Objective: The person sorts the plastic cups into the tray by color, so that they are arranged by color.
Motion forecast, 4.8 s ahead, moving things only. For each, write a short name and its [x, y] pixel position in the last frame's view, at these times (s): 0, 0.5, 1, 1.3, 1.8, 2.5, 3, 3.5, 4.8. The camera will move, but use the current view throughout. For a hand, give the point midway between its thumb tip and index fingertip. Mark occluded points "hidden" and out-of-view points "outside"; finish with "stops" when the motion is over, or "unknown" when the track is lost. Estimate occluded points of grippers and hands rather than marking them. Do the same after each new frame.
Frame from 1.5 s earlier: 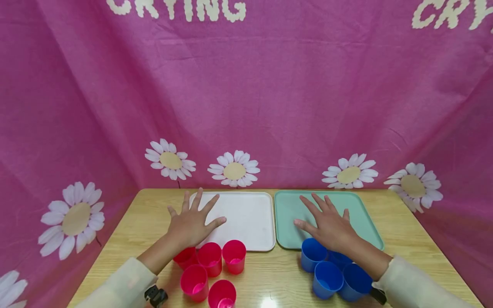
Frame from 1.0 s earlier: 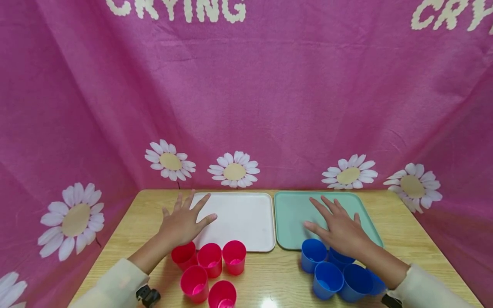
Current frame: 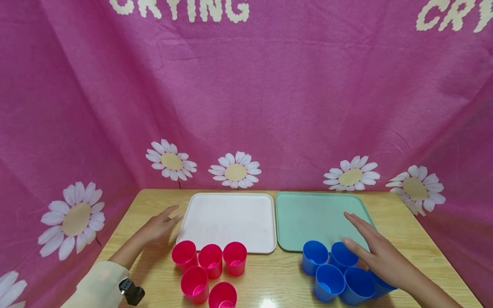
blue plastic cup: [382, 287] [382, 287] [382, 287] [382, 287] [382, 287] [385, 278] [384, 263] [370, 238] [293, 201]
left hand: [187, 208] [188, 213] [192, 217] stops
right hand: [341, 222] [354, 230] [363, 236] [369, 242] [374, 254] [373, 263] [376, 249] [364, 226] [291, 193]

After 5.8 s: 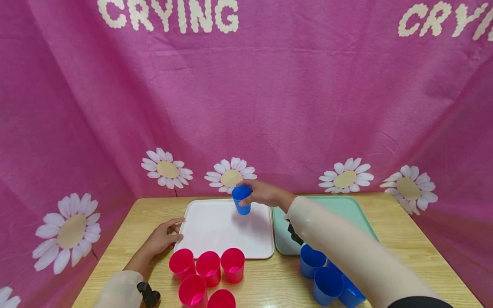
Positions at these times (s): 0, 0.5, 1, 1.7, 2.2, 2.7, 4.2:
blue plastic cup: [242, 199] [227, 204] [220, 208] stops
right hand: [241, 193] [227, 196] [220, 200] [220, 200] [229, 196] [240, 191] [307, 219]

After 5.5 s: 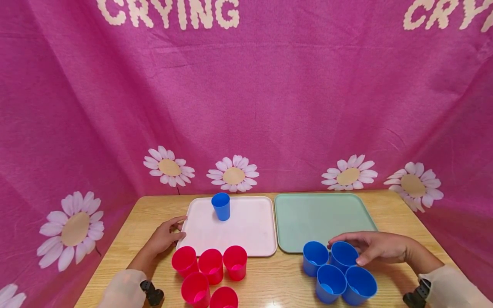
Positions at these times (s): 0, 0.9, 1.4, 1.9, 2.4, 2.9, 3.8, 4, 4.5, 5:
blue plastic cup: [344, 256] [341, 250] [325, 226] [299, 208] [279, 200] [258, 195] [245, 198] [245, 199] [247, 203] [247, 203]
right hand: [341, 245] [340, 237] [326, 215] [302, 199] [280, 190] [260, 186] [249, 187] [249, 189] [251, 192] [253, 187]

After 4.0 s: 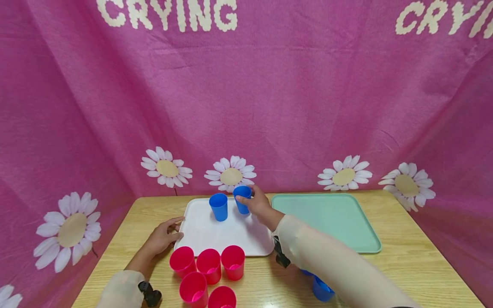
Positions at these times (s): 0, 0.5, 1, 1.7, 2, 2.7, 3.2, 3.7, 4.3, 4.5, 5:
blue plastic cup: [352, 282] [352, 282] [352, 282] [352, 282] [352, 282] [352, 282] [352, 282] [352, 282] [352, 282] [344, 275] [345, 276]
right hand: [246, 189] [248, 193] [250, 188] [259, 184] [267, 185] [302, 201] [327, 222] [346, 244] [352, 264] [351, 267] [354, 269]

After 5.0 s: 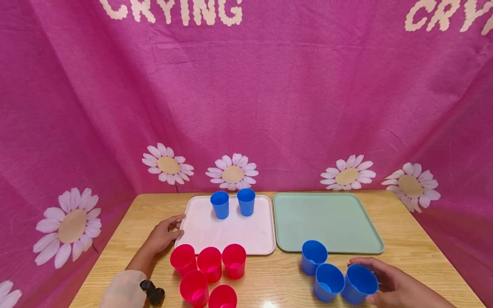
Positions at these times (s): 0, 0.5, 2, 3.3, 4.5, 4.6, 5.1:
blue plastic cup: [359, 284] [355, 256] [281, 211] [223, 226] [215, 231] stops
right hand: [356, 270] [352, 244] [281, 204] [224, 218] [226, 216] [229, 215] [246, 210]

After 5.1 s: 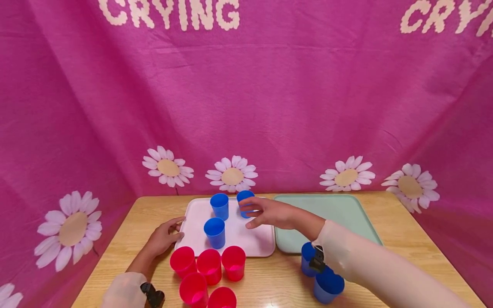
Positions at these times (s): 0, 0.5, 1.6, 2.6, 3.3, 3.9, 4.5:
blue plastic cup: [328, 286] [328, 286] [328, 286] [328, 283] [335, 280] [339, 261] [332, 231]
right hand: [245, 212] [267, 213] [304, 232] [320, 260] [326, 262] [331, 243] [326, 218]

